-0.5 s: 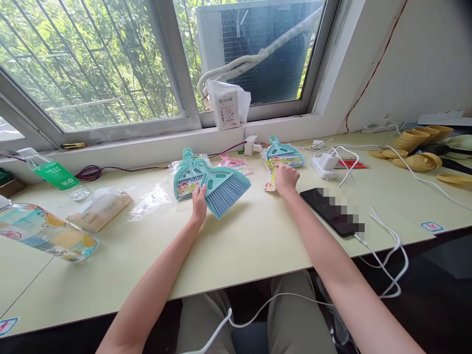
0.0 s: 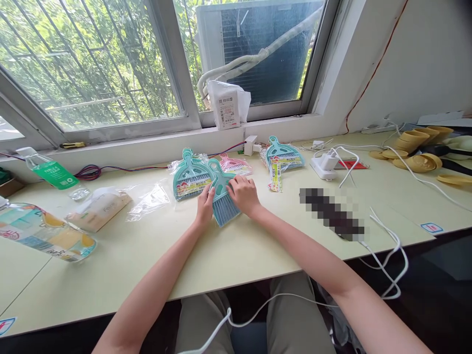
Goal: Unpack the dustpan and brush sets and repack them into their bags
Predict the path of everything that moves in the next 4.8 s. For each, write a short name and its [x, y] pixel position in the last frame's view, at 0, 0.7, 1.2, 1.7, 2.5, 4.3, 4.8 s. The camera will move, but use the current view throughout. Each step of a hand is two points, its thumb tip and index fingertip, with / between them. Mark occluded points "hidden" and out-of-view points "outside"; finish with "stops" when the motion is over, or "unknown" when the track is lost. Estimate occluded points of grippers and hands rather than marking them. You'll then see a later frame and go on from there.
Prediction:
teal dustpan: [225, 195] [205, 194] [207, 198] [231, 209] [231, 210] [214, 186] [218, 185]
teal brush with blue bristles: [223, 198] [251, 199] [250, 199] [230, 204] [230, 206] [213, 187] [216, 185]
colorful paper label: [275, 178] [275, 178] [275, 178] [275, 178] [275, 178] [261, 164] [228, 184]
left hand: [216, 187]/[220, 182] [187, 185]/[189, 188] [190, 188]/[189, 194] [218, 188]/[220, 187] [224, 195]/[227, 190] [209, 187]/[199, 180] [211, 186]/[204, 179]
right hand: [228, 186]/[231, 187] [253, 177]/[255, 184] [253, 185]/[254, 184] [232, 184]/[234, 184] [228, 192]/[230, 189] [266, 162]/[265, 163] [229, 186]/[231, 186]

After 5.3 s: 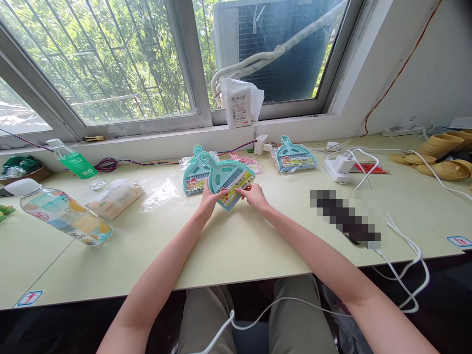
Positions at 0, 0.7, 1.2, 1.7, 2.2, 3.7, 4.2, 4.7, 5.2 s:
teal dustpan: [229, 181] [230, 178] [229, 178] [231, 179] [234, 179] [238, 172] [235, 182] [234, 185] [232, 187]
teal brush with blue bristles: [228, 180] [228, 178] [227, 178] [229, 178] [232, 178] [236, 172] [232, 181] [232, 184] [231, 186]
colorful paper label: [236, 189] [235, 183] [235, 184] [237, 185] [240, 183] [245, 177] [243, 184] [242, 187] [241, 188]
clear plastic bag: [160, 195] [160, 195] [160, 195] [160, 195] [156, 197] [192, 169] [191, 175] [183, 184] [182, 184]
left hand: [230, 190]/[220, 176] [230, 189]/[223, 175] [229, 189]/[220, 176] [229, 187]/[222, 176] [173, 192]/[167, 185] [201, 182]/[202, 183] [200, 184]/[204, 184] [200, 190]/[196, 177] [193, 188]/[198, 183]
right hand: [235, 189]/[240, 191] [236, 184]/[240, 181] [237, 182]/[239, 180] [238, 183]/[241, 182] [242, 183]/[245, 181] [246, 175]/[249, 173] [243, 181]/[245, 178] [243, 184]/[244, 181] [243, 185]/[244, 182]

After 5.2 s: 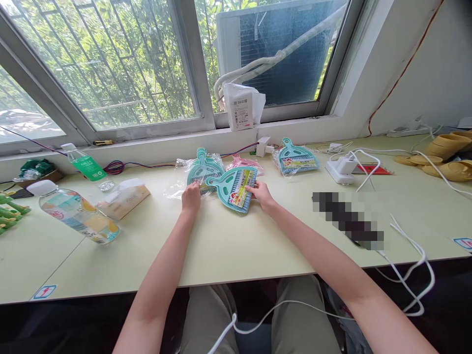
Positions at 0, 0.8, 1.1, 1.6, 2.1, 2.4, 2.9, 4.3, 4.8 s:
teal dustpan: [235, 188] [232, 185] [231, 181] [236, 175] [238, 174] [238, 175] [238, 177] [233, 177] [239, 173]
teal brush with blue bristles: [233, 187] [230, 183] [229, 180] [234, 174] [237, 173] [237, 174] [237, 175] [231, 176] [238, 172]
clear plastic bag: [186, 185] [211, 178] [220, 174] [232, 172] [235, 171] [236, 172] [236, 173] [232, 172] [239, 172]
left hand: [196, 189]/[201, 184] [224, 185]/[226, 187] [220, 181]/[212, 171] [222, 179]/[225, 175] [237, 188]/[222, 175] [228, 184]/[209, 176] [229, 188]/[226, 169] [228, 185]/[212, 168] [237, 185]/[235, 181]

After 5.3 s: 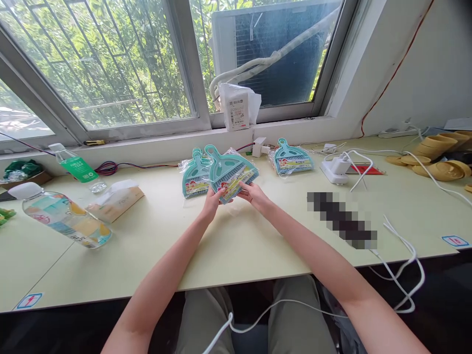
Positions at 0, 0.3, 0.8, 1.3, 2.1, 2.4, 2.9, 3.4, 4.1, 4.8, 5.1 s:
teal dustpan: [230, 174] [219, 175] [227, 180] [231, 179] [248, 171] [254, 161] [235, 168] [244, 166] stops
teal brush with blue bristles: [229, 174] [218, 174] [226, 178] [230, 177] [247, 168] [254, 160] [234, 167] [243, 165] stops
colorful paper label: [235, 182] [223, 181] [229, 187] [232, 184] [251, 176] [259, 167] [239, 173] stops
clear plastic bag: [231, 174] [225, 181] [228, 181] [231, 179] [247, 170] [253, 161] [234, 167] [244, 166] stops
teal dustpan: [291, 157] [291, 157] [291, 157] [291, 157] [291, 157] [291, 157] [291, 157] [290, 158] [280, 149] [222, 171] [221, 174]
teal brush with blue bristles: [291, 156] [291, 156] [291, 156] [291, 156] [291, 156] [291, 156] [291, 156] [290, 157] [279, 148] [220, 171] [220, 174]
colorful paper label: [293, 163] [293, 163] [293, 163] [293, 163] [293, 163] [293, 163] [293, 163] [295, 163] [268, 168] [229, 175] [227, 177]
clear plastic bag: [291, 159] [291, 159] [291, 159] [291, 159] [291, 159] [291, 159] [291, 159] [289, 159] [278, 151] [222, 169] [222, 172]
left hand: [227, 189]/[222, 182] [213, 187]/[209, 180] [221, 192]/[220, 189] [210, 180]/[224, 182] [227, 188]/[231, 189] [224, 194]/[228, 195] [222, 195]/[227, 196] [223, 197]/[229, 197] [228, 188]/[231, 184] [212, 179]/[214, 176] [211, 180]/[215, 177]
right hand: [238, 182]/[238, 182] [248, 180]/[245, 172] [246, 178]/[246, 180] [246, 180]/[245, 174] [261, 173]/[263, 164] [269, 166]/[271, 159] [250, 171]/[255, 165] [270, 161]/[275, 158] [282, 144]/[278, 146] [236, 179]/[242, 174] [239, 176]/[243, 175]

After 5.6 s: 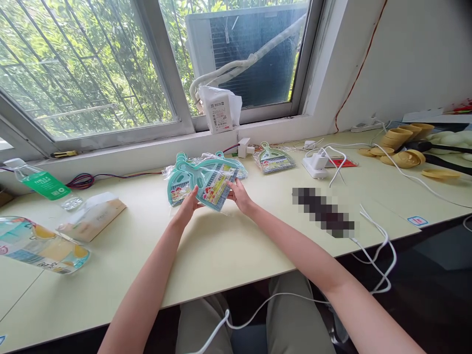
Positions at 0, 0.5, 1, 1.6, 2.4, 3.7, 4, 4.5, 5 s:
teal dustpan: [212, 183] [206, 191] [204, 199] [213, 184] [224, 206] [217, 205] [214, 215] [212, 210] [223, 211]
teal brush with blue bristles: [210, 182] [205, 190] [205, 198] [212, 184] [224, 207] [261, 185] [251, 205] [255, 197] [222, 211]
colorful paper label: [218, 186] [213, 191] [213, 197] [223, 183] [283, 178] stops
clear plastic bag: [210, 180] [197, 182] [186, 179] [146, 219] stops
left hand: [198, 185]/[204, 183] [166, 185]/[180, 185] [180, 183]/[178, 185] [183, 182]/[184, 179] [210, 190]/[218, 192] [202, 190]/[201, 200] [207, 198]/[201, 206] [201, 197]/[201, 199] [215, 195]/[217, 195]
right hand: [226, 181]/[226, 178] [216, 189]/[221, 183] [215, 197]/[215, 186] [226, 182]/[228, 177] unknown

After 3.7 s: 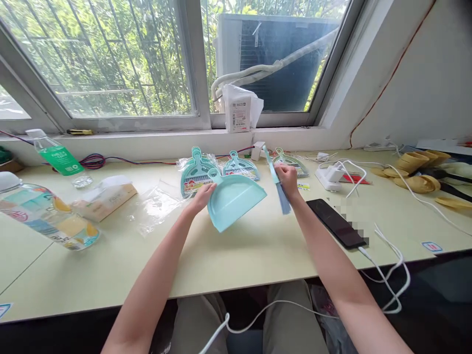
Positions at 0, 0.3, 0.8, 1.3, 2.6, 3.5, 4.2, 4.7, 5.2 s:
teal dustpan: [233, 201] [229, 210] [225, 205] [238, 208] [249, 187] [246, 180] [248, 178] [239, 175] [244, 183]
teal brush with blue bristles: [279, 187] [263, 205] [268, 198] [237, 208] [249, 188] [245, 181] [247, 177] [238, 174] [242, 182]
colorful paper label: [302, 187] [302, 187] [302, 187] [302, 187] [302, 187] [294, 185] [258, 172] [247, 176] [252, 189]
left hand: [219, 184]/[216, 194] [222, 193]/[215, 200] [215, 191]/[215, 193] [232, 191]/[233, 191] [239, 183]/[238, 180] [237, 179]/[234, 174] [237, 179]/[236, 176] [232, 186]/[226, 178] [239, 196]/[236, 185]
right hand: [273, 166]/[270, 181] [259, 187]/[262, 193] [267, 183]/[268, 181] [239, 190]/[240, 189] [272, 176]/[277, 168] [272, 183]/[271, 178] [238, 189]/[235, 176] [247, 185]/[242, 176] [252, 191]/[254, 189]

